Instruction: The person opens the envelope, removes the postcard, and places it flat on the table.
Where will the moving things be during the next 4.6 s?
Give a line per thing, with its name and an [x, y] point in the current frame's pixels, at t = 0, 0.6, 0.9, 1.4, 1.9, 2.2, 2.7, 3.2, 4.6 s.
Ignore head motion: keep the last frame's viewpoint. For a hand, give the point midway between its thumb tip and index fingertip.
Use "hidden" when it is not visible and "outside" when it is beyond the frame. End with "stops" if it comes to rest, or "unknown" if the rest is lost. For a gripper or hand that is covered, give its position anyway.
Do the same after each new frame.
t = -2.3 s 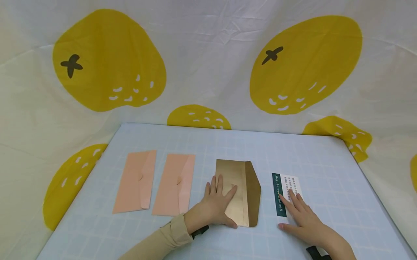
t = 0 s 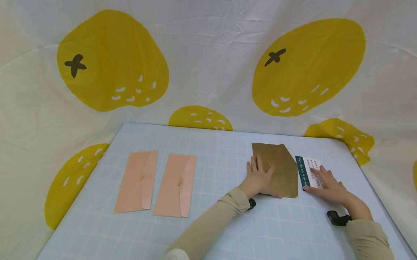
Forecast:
gold envelope: hidden hidden [277, 167] [280, 164] [283, 162] stops
white postcard with green stripe: [312, 174] [315, 172] [318, 170] [320, 168] [324, 165] stops
right hand: [310, 180] [314, 177] [318, 175] [320, 172] [325, 170] [326, 169] [330, 158] [297, 165] [183, 205]

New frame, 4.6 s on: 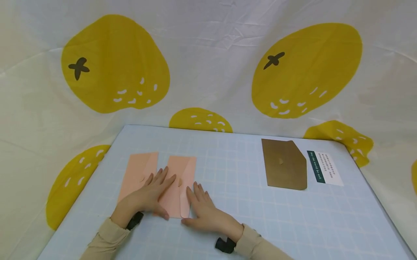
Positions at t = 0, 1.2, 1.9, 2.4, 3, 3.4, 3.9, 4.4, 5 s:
pink envelope: [176, 186] [178, 191] [182, 200] stops
left hand: [169, 198] [173, 204] [179, 216] [181, 209] [182, 207] [182, 208] [183, 208] [182, 209] [180, 214]
right hand: [183, 206] [184, 214] [191, 226] [188, 218] [186, 210] stops

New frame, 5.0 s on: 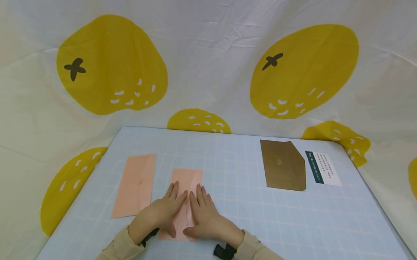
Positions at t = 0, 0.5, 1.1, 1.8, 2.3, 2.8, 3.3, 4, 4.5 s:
left hand: [179, 216] [179, 216] [178, 216] [177, 215] [178, 214] [185, 210] [196, 209] stops
right hand: [186, 213] [184, 212] [189, 208] [201, 207] [200, 213] [196, 214] [199, 211] unknown

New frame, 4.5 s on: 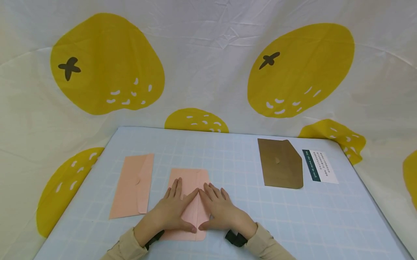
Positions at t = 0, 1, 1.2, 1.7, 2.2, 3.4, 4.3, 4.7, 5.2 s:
left hand: [196, 210] [195, 205] stops

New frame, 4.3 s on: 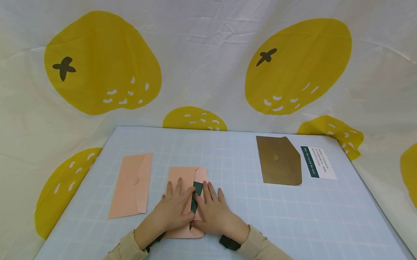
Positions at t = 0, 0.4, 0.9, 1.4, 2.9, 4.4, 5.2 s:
dark green postcard: [195, 202] [196, 204] [198, 205] [199, 206] [204, 208] hidden hidden
right hand: [191, 210] [192, 212] [199, 214] [195, 209] [206, 213] unknown

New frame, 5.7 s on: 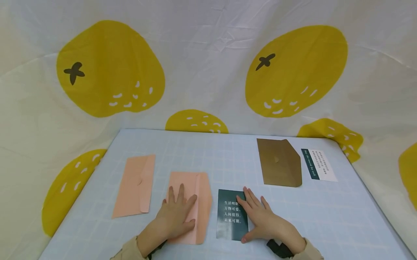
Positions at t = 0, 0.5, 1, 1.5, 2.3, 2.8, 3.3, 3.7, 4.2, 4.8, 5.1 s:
pink envelope: [186, 206] [187, 207] [186, 208] [187, 210] [188, 210] [189, 204] [191, 196] [191, 190] [193, 180] [197, 165] [199, 160]
dark green postcard: hidden [238, 216] [239, 216] [241, 217] [241, 212] [241, 209] [240, 202] [240, 194] [240, 182] [241, 170] [241, 165]

